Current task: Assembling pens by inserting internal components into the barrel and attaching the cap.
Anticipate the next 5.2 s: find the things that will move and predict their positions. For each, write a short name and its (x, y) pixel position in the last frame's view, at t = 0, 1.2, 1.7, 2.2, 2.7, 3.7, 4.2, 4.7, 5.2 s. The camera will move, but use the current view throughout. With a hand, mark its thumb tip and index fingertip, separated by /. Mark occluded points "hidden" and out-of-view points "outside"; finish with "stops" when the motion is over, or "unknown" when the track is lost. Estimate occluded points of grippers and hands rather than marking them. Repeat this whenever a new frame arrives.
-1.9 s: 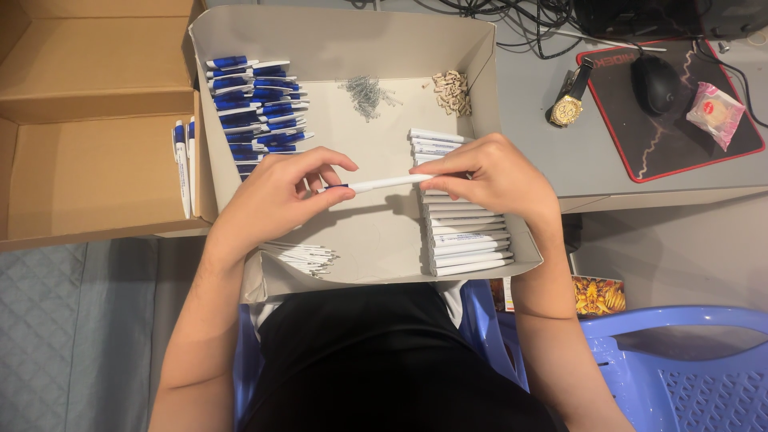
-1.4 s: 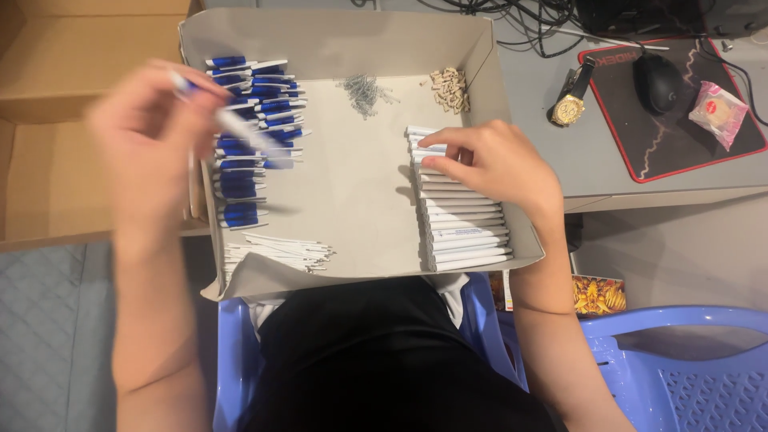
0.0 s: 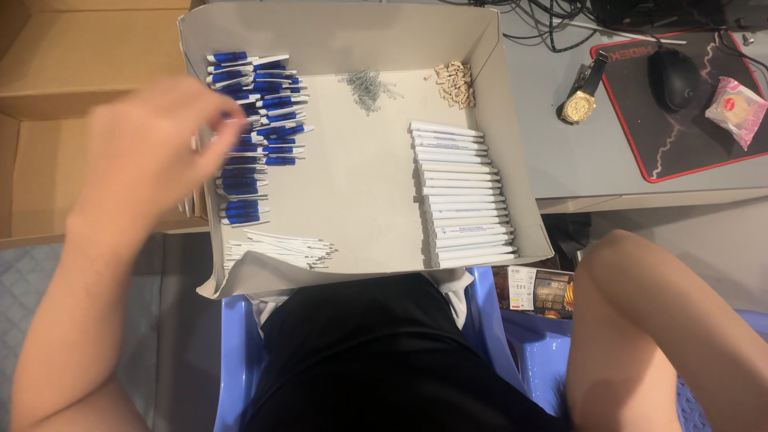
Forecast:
thin white ink refill: hidden hidden hidden (358, 191) (410, 151) (398, 165) (399, 166) (412, 136) (411, 134)
left hand: (229, 117)/(229, 124) (285, 238)/(285, 238) (288, 237)/(288, 237) (353, 195)/(347, 193) (397, 150)/(404, 147) (349, 109)/(353, 116) (349, 100)/(351, 107) (360, 76)/(356, 79) (361, 83)/(352, 84)
right hand: (497, 173)/(496, 176) (435, 184)/(434, 186) (430, 181)/(432, 191) (428, 179)/(425, 188) (426, 177)/(439, 188) (426, 182)/(463, 194) (427, 181)/(465, 192) (434, 168)/(451, 187) (436, 165)/(437, 187)

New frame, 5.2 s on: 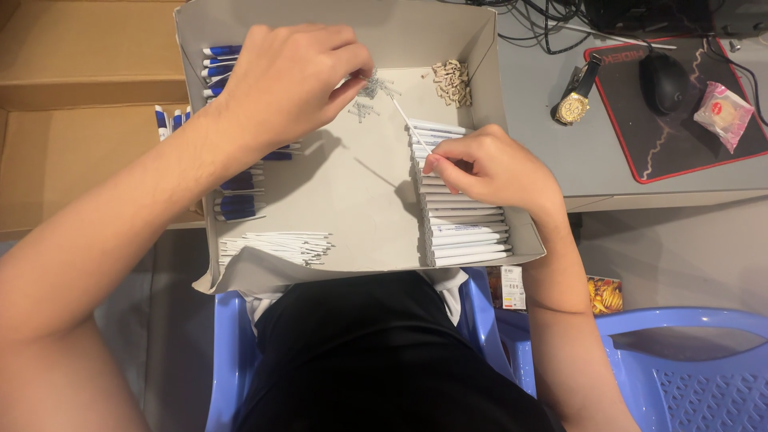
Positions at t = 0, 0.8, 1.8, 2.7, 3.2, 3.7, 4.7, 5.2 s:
thin white ink refill: (412, 127) (426, 111) (420, 113) (415, 121) (414, 121) (417, 112) (417, 120) (406, 134)
left hand: (362, 74)/(353, 75) (387, 144)/(385, 141) (397, 157)/(408, 149) (330, 78)/(339, 88) (338, 86)/(346, 95) (368, 126)/(366, 112) (386, 150)/(387, 145) (335, 93)/(335, 98)
right hand: (436, 159)/(436, 180) (439, 147)/(423, 147) (438, 150)/(427, 153) (430, 152)/(436, 158) (430, 152)/(434, 159) (431, 146)/(438, 155) (436, 151)/(425, 156) (431, 157)/(420, 166)

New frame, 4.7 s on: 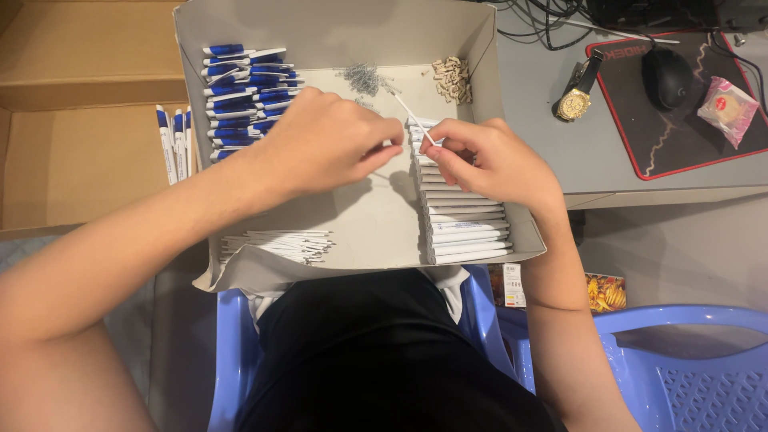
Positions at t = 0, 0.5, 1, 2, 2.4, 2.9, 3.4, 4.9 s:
thin white ink refill: (415, 119) (405, 133) (405, 134) (400, 142) (410, 146) (394, 138) (337, 130) (339, 180)
small metal spring: hidden (347, 101) (361, 106) (376, 129) hidden hidden hidden (367, 183)
left hand: (385, 149)/(386, 144) (334, 92)/(333, 97) (345, 99)/(341, 100) (369, 128)/(362, 132) (406, 149)/(400, 147) (417, 148)/(413, 139) (356, 131)/(346, 129) (341, 184)/(351, 178)
right hand: (435, 150)/(423, 155) (430, 155)/(419, 165) (429, 157)/(421, 167) (427, 162)/(423, 173) (425, 166)/(436, 183) (418, 179)/(415, 173) (436, 158)/(433, 164) (458, 230)/(443, 226)

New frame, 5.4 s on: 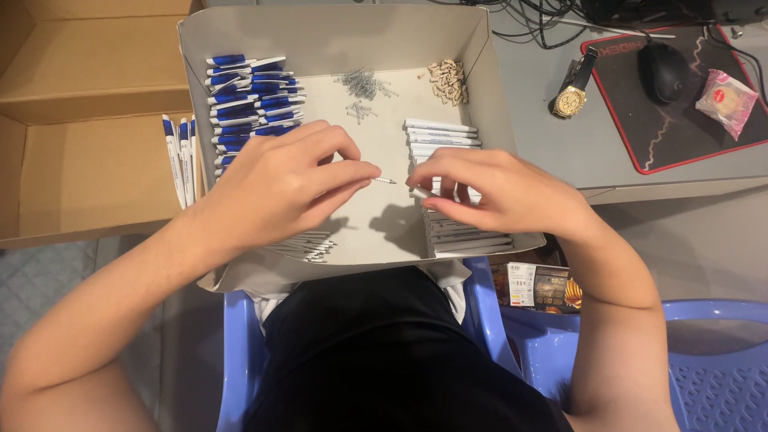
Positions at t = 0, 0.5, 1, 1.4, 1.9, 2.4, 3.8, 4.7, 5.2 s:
thin white ink refill: (364, 178) (381, 186) (392, 195) hidden hidden hidden hidden hidden hidden
white pen barrel: (437, 199) (420, 198) (417, 197) (397, 186) (377, 184) (374, 181) (370, 185) (380, 186) (381, 185)
small beige clicker insert: hidden hidden hidden hidden hidden hidden (423, 71) (395, 158) (393, 164)
left hand: (363, 175)/(371, 169) (370, 178)/(376, 178) (385, 192)/(383, 184) (348, 170)/(359, 173) (333, 155)/(346, 172) (336, 151)/(350, 168) (336, 157)/(348, 175) (383, 185)/(387, 177) (386, 185)/(375, 180)
right hand: (429, 201)/(414, 188) (419, 202)/(420, 191) (403, 198)/(411, 187) (430, 85)/(434, 88) (447, 68)/(453, 77) (446, 68)/(446, 72) (425, 75)/(435, 70) (407, 158)/(392, 160) (401, 162)/(380, 162)

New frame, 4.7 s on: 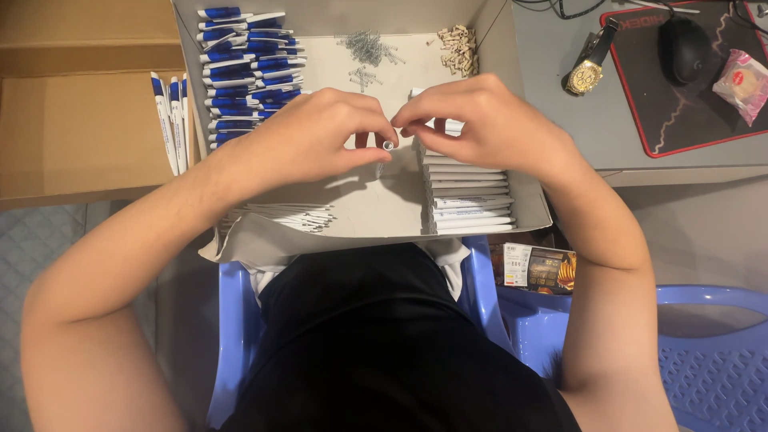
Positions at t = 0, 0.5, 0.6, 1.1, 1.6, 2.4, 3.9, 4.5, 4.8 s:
white pen barrel: (383, 160) (384, 159) (385, 159) (383, 164) (384, 164) (390, 164) (427, 127) (426, 140) (427, 141)
small beige clicker insert: (401, 130) (399, 136) (399, 140) (392, 148) hidden hidden (388, 116) (383, 134) (384, 136)
blue pen cap with white clip: hidden hidden hidden hidden hidden hidden (337, 116) (354, 130) (358, 133)
left hand: (387, 159)/(391, 150) (389, 159)/(378, 154) (385, 158)/(383, 157) (385, 160)/(387, 159) (371, 151)/(362, 134) (257, 117)/(269, 123) (321, 120)/(323, 108) (344, 130)/(348, 124) (349, 135)/(351, 126)
right hand: (413, 131)/(397, 132) (407, 135)/(385, 133) (412, 137)/(393, 135) (404, 145)/(391, 152) (402, 151)/(383, 152) (402, 162)/(389, 158) (410, 130)/(392, 124) (408, 142)/(389, 138) (406, 143)/(384, 138)

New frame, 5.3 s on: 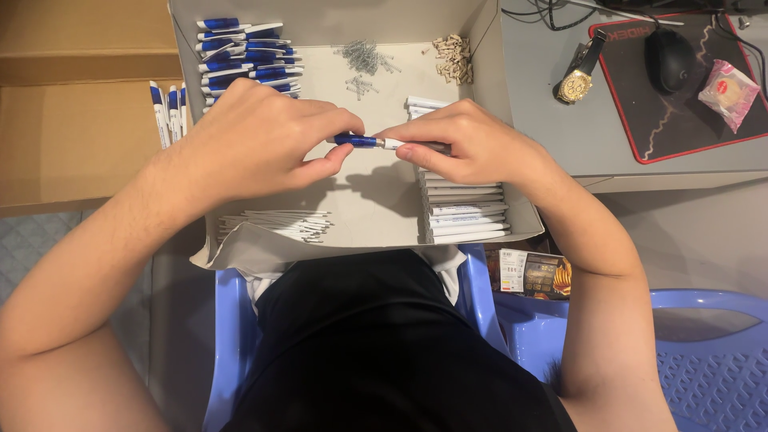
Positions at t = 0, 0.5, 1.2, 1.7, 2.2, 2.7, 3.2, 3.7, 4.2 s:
white pen barrel: (422, 148) (425, 150) (427, 149) (401, 143) (389, 150) stops
blue pen cap with white clip: (355, 140) (365, 148) (371, 149) (333, 141) (318, 155) (324, 156) stops
left hand: (345, 145)/(351, 132) (360, 154)/(369, 140) (366, 160)/(388, 142) (336, 148)/(352, 137) (321, 158)/(339, 147) (325, 161)/(342, 149) (327, 162)/(338, 143) (325, 167)/(333, 147) (328, 170)/(334, 150)
right hand: (402, 150)/(379, 143) (401, 154)/(376, 145) (401, 155)/(379, 121) (436, 146)/(414, 117) (442, 150)/(430, 138) (443, 147)/(433, 142) (441, 142)/(426, 141) (440, 142)/(427, 149) (438, 137)/(440, 162)

